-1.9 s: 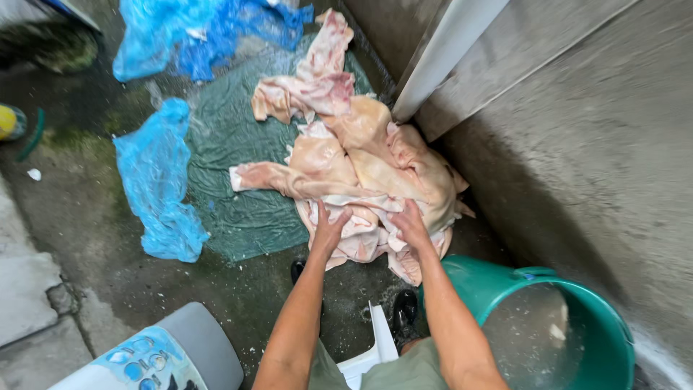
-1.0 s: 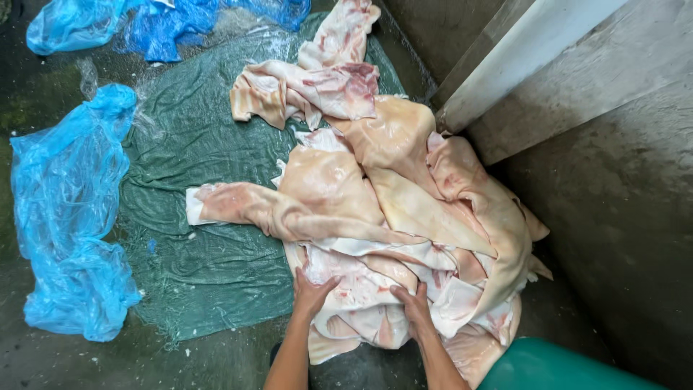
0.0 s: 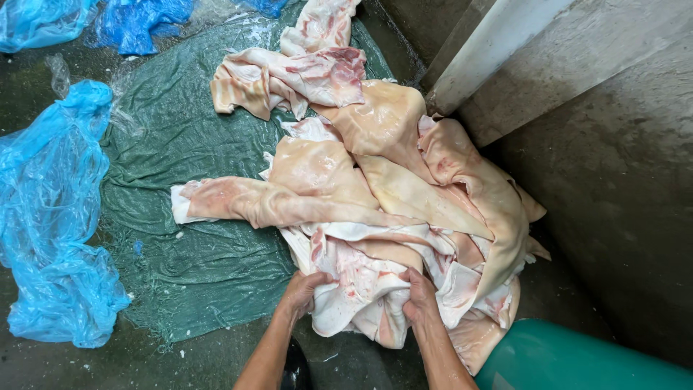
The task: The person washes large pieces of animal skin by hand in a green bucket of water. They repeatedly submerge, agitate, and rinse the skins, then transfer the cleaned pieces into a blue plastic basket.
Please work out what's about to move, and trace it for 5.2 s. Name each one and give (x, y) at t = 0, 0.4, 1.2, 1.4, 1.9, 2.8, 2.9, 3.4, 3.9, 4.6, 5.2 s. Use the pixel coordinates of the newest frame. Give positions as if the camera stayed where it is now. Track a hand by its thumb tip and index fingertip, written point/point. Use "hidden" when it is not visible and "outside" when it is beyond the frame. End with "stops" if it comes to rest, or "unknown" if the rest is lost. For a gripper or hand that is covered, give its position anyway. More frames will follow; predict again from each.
long narrow strip of pig skin: (271, 205) (271, 205) (277, 203) (299, 207) hidden hidden hidden hidden hidden hidden hidden
pale yellow piece of pig skin: (415, 196) (415, 196) (415, 196) (415, 196) (415, 196) (415, 196) (415, 196) (415, 196) (415, 196) (429, 222) (405, 223)
large long tan pig skin: (487, 195) (487, 195) (487, 195) (487, 195) (487, 195) (487, 195) (487, 195) (487, 195) (487, 195) (526, 234) (502, 245)
white fatty piece of pig skin: (357, 287) (360, 269) (371, 296) stops
left hand: (331, 278)/(335, 274) (333, 255)/(333, 243) (342, 225)/(329, 239) (372, 217)/(380, 222) outside outside outside outside (582, 271)/(521, 248) (483, 247)/(463, 241) (452, 255)/(457, 251)
right hand: (401, 273)/(392, 269) (413, 232)/(408, 222) (375, 232)/(370, 223) (380, 262)/(379, 241) outside outside outside outside (613, 264)/(646, 259) (536, 257)/(533, 257) (519, 277)/(507, 264)

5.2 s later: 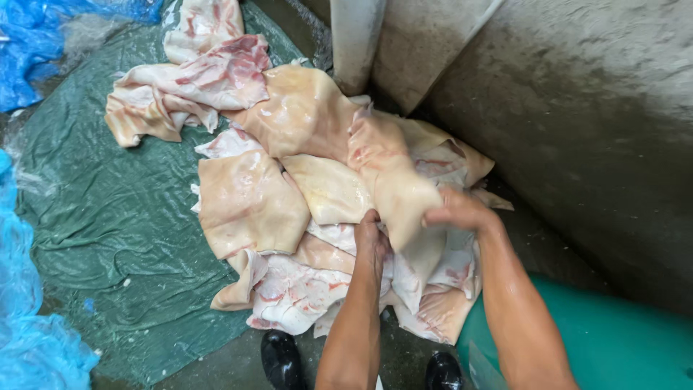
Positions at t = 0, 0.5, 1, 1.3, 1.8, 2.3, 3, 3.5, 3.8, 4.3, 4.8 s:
pale yellow piece of pig skin: (334, 193) (312, 205) (315, 234) (383, 285) hidden outside outside outside stops
large long tan pig skin: (403, 195) (374, 206) (402, 256) outside hidden hidden outside outside outside outside hidden
left hand: (379, 213)/(384, 207) (341, 254)/(342, 240) (345, 308)/(359, 290) outside unknown
right hand: (429, 222)/(419, 211) (368, 229)/(364, 232) (415, 280)/(411, 269) outside unknown

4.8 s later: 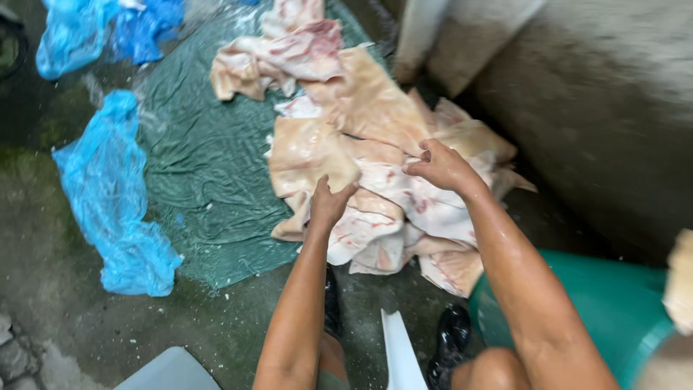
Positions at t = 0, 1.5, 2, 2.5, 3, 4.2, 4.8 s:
broad tan sheet of pig skin: (311, 157) (303, 160) (308, 158) (294, 156) (288, 161) hidden outside
left hand: (355, 187)/(323, 179) (282, 186)/(272, 199) (277, 182)/(278, 191) (275, 177)/(289, 178) (291, 191)/(289, 184) unknown
right hand: (405, 172)/(422, 145) (316, 142)/(345, 121) (332, 134)/(362, 125) (309, 156)/(312, 140) (301, 157)/(307, 143) unknown

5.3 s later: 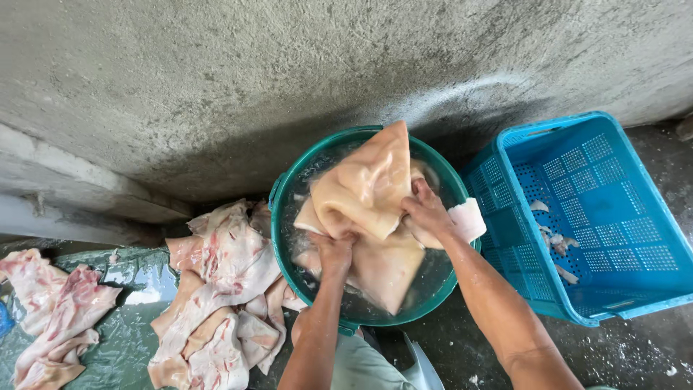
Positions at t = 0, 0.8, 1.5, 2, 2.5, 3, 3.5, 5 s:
broad tan sheet of pig skin: (366, 190) (373, 186) (361, 202) (342, 191) (345, 199) (337, 199) (340, 199) (346, 207)
left hand: (352, 229)/(320, 222) (342, 247)/(338, 243) (343, 249)/(319, 210) (344, 235)/(345, 201) (345, 235)/(329, 223) (353, 235)/(336, 206) (364, 236)/(340, 197) (357, 215)/(330, 184)
right hand: (406, 203)/(411, 189) (409, 241)/(416, 210) (402, 174)/(389, 157) (355, 236)/(347, 209) (395, 206)/(393, 192) (352, 196)/(345, 191) (375, 198)/(377, 198) (375, 187)/(375, 177)

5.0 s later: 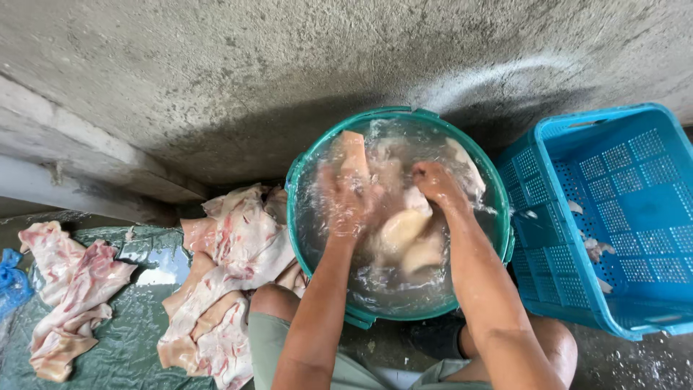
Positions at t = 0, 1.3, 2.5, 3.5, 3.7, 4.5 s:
broad tan sheet of pig skin: (379, 200) (391, 222) (398, 198) (396, 171) (405, 159) (372, 195)
left hand: (393, 209)/(362, 175) (382, 199)/(357, 183) (369, 197)/(338, 188) (354, 199)/(337, 196) (355, 208)/(339, 205) (304, 170)/(325, 161)
right hand: (411, 179)/(410, 167) (402, 181)/(398, 156) (429, 161)/(445, 144) (373, 232)/(376, 199) (371, 198)/(383, 165) (399, 201)/(409, 181)

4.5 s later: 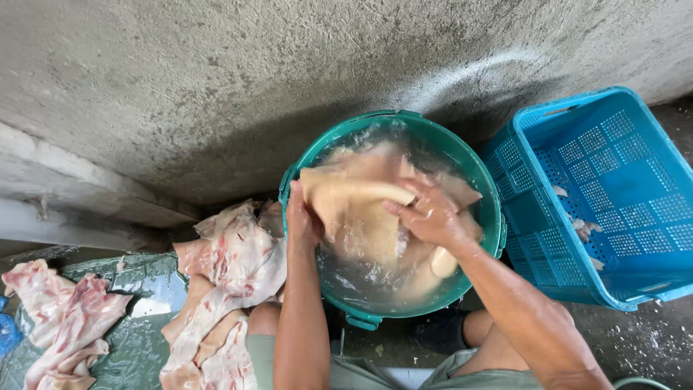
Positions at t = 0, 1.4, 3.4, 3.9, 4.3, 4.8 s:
broad tan sheet of pig skin: (363, 206) (389, 198) (446, 95) (575, 142) outside outside
left hand: (295, 184)/(315, 176) (360, 205)/(351, 192) (407, 194)/(415, 163) (451, 185)/(455, 163) (668, 183)/(675, 133) outside
right hand: (389, 209)/(398, 190) (357, 230)/(357, 214) unknown

